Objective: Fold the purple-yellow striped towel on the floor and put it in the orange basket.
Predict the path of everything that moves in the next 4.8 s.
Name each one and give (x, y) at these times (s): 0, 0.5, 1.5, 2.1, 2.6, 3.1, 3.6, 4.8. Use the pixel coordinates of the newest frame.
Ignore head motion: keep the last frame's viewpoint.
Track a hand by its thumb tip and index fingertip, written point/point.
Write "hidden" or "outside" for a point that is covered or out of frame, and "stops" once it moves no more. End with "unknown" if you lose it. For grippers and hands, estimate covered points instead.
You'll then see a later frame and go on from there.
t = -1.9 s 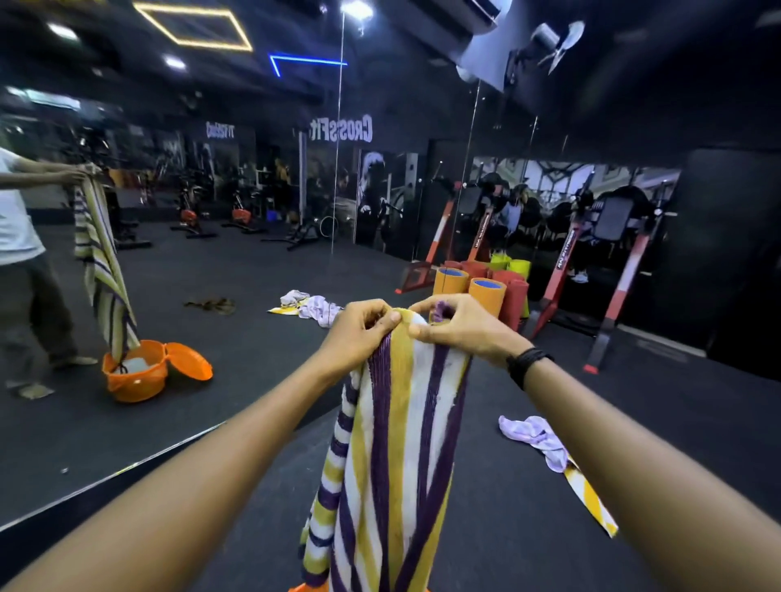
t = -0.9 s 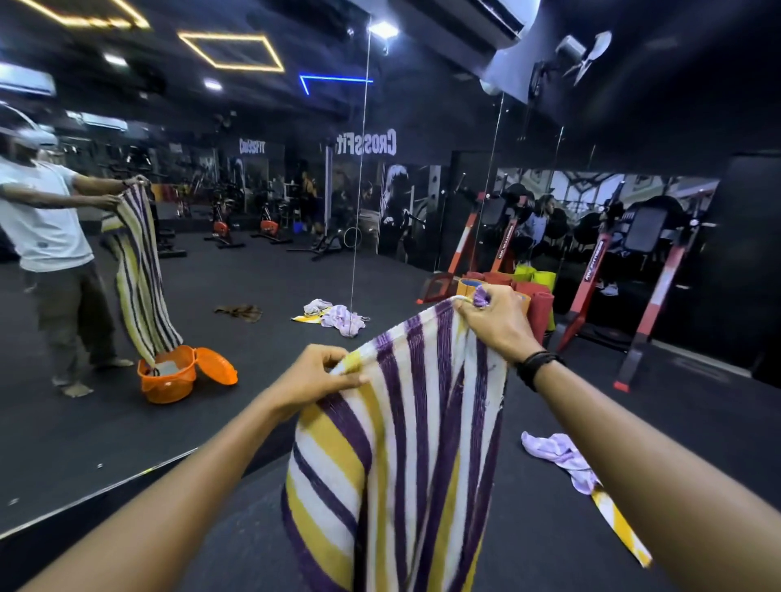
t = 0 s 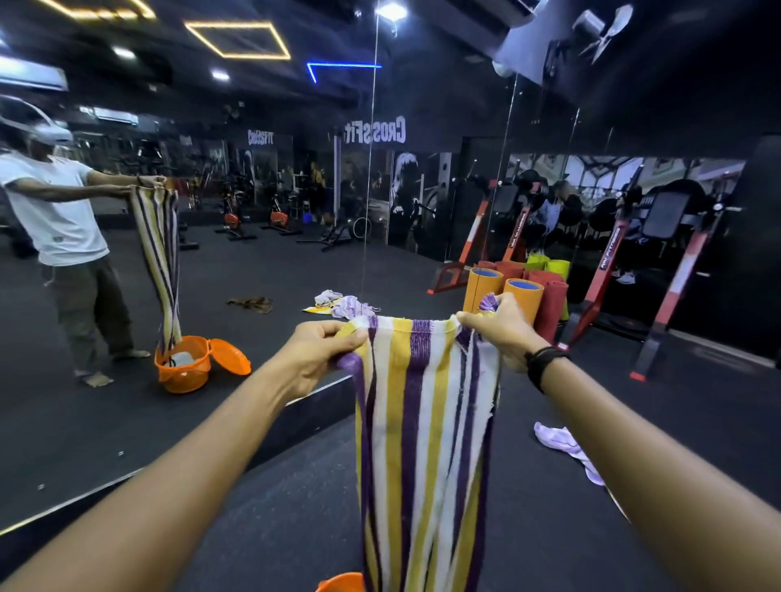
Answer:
purple-yellow striped towel: (425, 446) (408, 458) (403, 491) (403, 455) (390, 462) (377, 435) (363, 427) (426, 418)
left hand: (367, 340)/(364, 341) (413, 341)/(411, 330) (421, 368)/(428, 350) (401, 298)/(410, 304) (401, 285)/(409, 294) (377, 261)/(385, 268) (276, 262)/(288, 264) (367, 347)/(369, 346)
right hand: (452, 319)/(477, 313) (426, 328)/(440, 317) (435, 357)/(438, 341) (409, 358)/(419, 340) (391, 367)/(407, 349) (401, 455)/(400, 420) (484, 355)/(493, 359) (523, 346)/(518, 357)

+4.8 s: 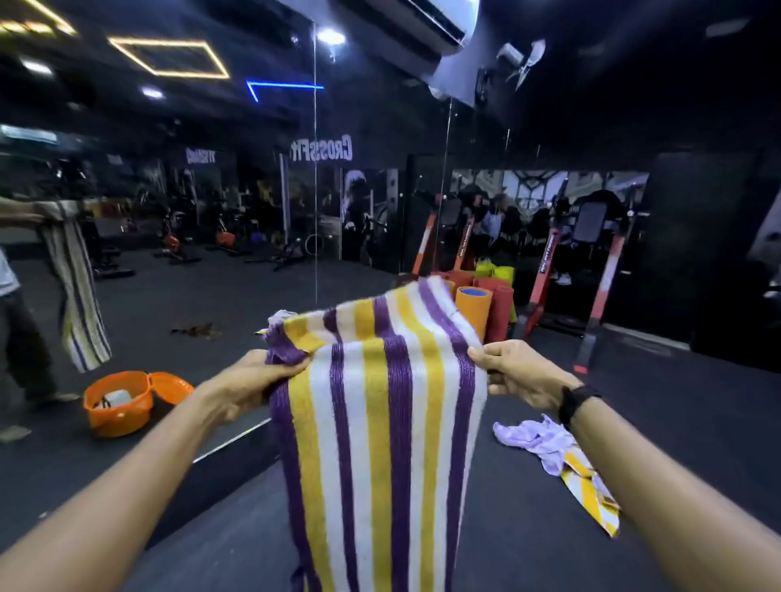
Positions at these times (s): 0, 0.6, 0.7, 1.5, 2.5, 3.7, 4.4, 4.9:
purple-yellow striped towel: (378, 433) (380, 495) (386, 498) (384, 439) (384, 401) (383, 465) (367, 428) (370, 399)
left hand: (315, 369)/(319, 367) (334, 401)/(328, 402) (332, 373)/(327, 374) (337, 361)/(330, 342) (313, 283)/(313, 280) (317, 339)/(313, 329) (323, 365)/(319, 353) (306, 333)/(288, 317)
right hand: (465, 354)/(462, 365) (454, 403)/(447, 403) (463, 378)/(454, 379) (463, 357)/(455, 361) (476, 284)/(472, 285) (473, 339)/(478, 336) (454, 337)/(443, 348) (458, 332)/(460, 322)

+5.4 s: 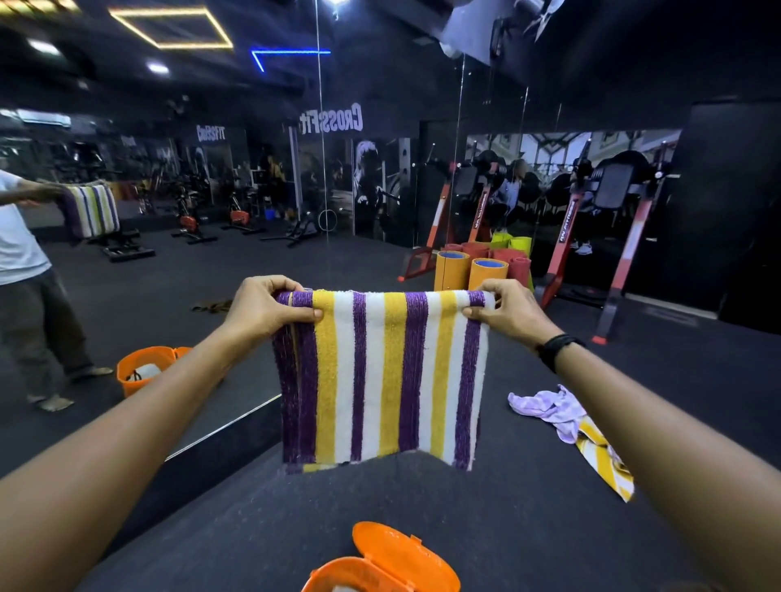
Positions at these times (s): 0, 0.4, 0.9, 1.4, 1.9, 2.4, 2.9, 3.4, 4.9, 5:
purple-yellow striped towel: (381, 372) (380, 366) (384, 316) (381, 353) (377, 360) (385, 338) (395, 337) (445, 409) outside outside
left hand: (323, 318)/(309, 302) (315, 320)/(304, 309) (325, 311)/(324, 309) (325, 335)/(293, 298) (325, 329)/(312, 307) (318, 333)/(307, 317) (317, 328)/(306, 315) (334, 400)/(325, 384) (348, 567)/(351, 558) (361, 576)/(366, 562)
right hand: (462, 312)/(472, 310) (466, 310)/(475, 303) (457, 324)/(443, 315) (452, 332)/(459, 301) (453, 349)/(458, 319) (464, 319)/(467, 293) (459, 291)/(457, 275) (445, 367)/(455, 352) outside/(415, 589) outside

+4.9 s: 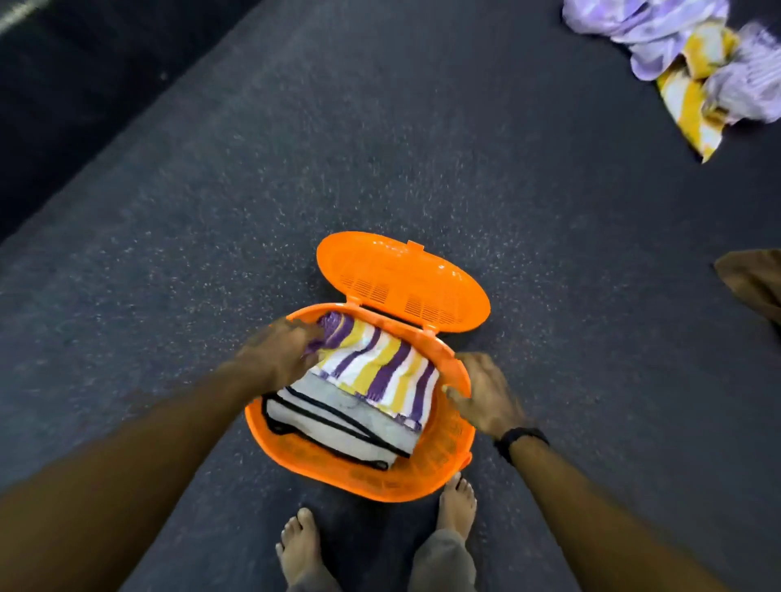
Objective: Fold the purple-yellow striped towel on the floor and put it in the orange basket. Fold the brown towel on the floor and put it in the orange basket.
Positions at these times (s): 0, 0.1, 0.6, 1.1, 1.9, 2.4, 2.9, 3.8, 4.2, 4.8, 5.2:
left hand: (325, 350)/(328, 326) (351, 347)/(356, 318) (348, 374)/(343, 333) (358, 368)/(357, 325) unknown
right hand: (440, 386)/(451, 353) (419, 394)/(425, 360) (377, 395)/(385, 357) (405, 393)/(409, 349) unknown

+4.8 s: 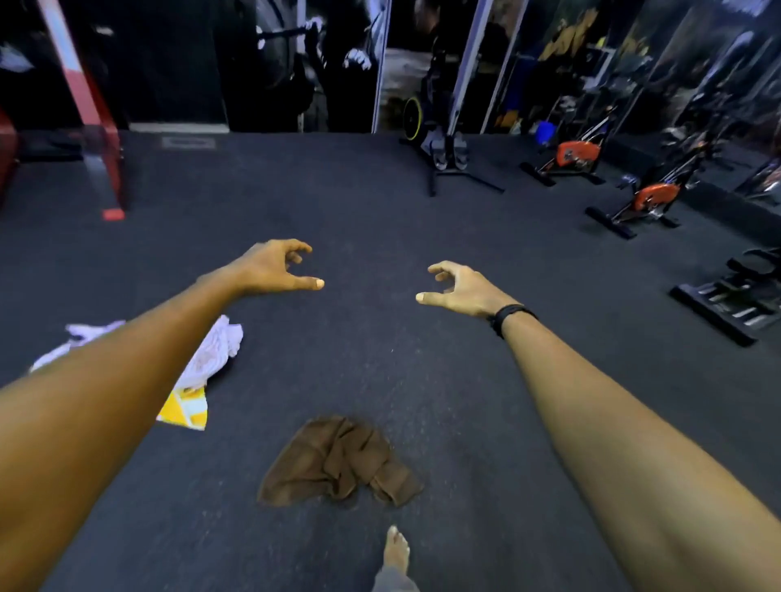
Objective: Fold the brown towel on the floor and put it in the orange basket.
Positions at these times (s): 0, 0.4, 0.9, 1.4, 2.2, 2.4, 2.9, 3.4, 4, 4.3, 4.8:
brown towel: (339, 461) (339, 461) (339, 461) (339, 460) (350, 421) (358, 371) (330, 234) (311, 160) (173, 286) (24, 483) hidden
left hand: (324, 283)/(310, 253) (333, 322)/(316, 307) (346, 403)/(339, 393) (300, 550)/(293, 545) (325, 415)/(311, 394) (313, 309)/(295, 294) (228, 157)/(198, 123) (129, 54)/outside outside unknown
right hand: (416, 295)/(429, 271) (412, 327)/(418, 316) (397, 429)/(401, 420) (382, 490)/(388, 474) (380, 368)/(378, 368) (365, 301)/(366, 306) (328, 112)/(328, 119) outside outside/(57, 2) unknown

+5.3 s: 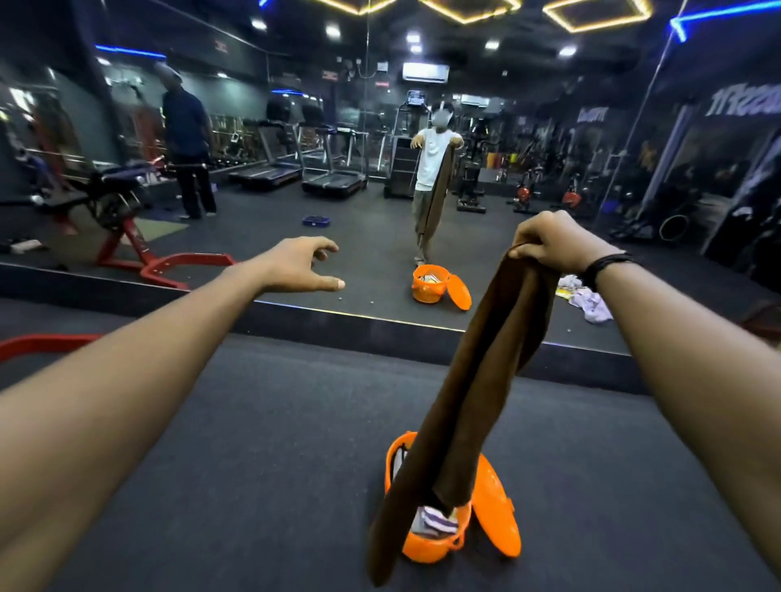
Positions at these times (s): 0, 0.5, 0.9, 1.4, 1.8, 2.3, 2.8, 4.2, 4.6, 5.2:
brown towel: (473, 397) (406, 322) (405, 293) (415, 255) (426, 251) (436, 254) (452, 256) (468, 263) (463, 268) (470, 255)
left hand: (344, 286)/(338, 251) (360, 225)/(357, 208) (423, 235)/(421, 236) (437, 189)/(434, 194) (465, 178)/(466, 180) (474, 175)/(480, 185) (494, 186)/(493, 192) (516, 210)/(519, 206) (502, 227)/(522, 211) (518, 201)/(521, 190)
right hand: (513, 257)/(517, 258) (418, 230)/(429, 206) (426, 234)/(435, 209) (459, 211)/(472, 220) (458, 195)/(462, 196) (491, 209)/(491, 215) (509, 244)/(509, 247) (530, 214)/(534, 204) (536, 222)/(524, 217) (491, 229)/(501, 236)

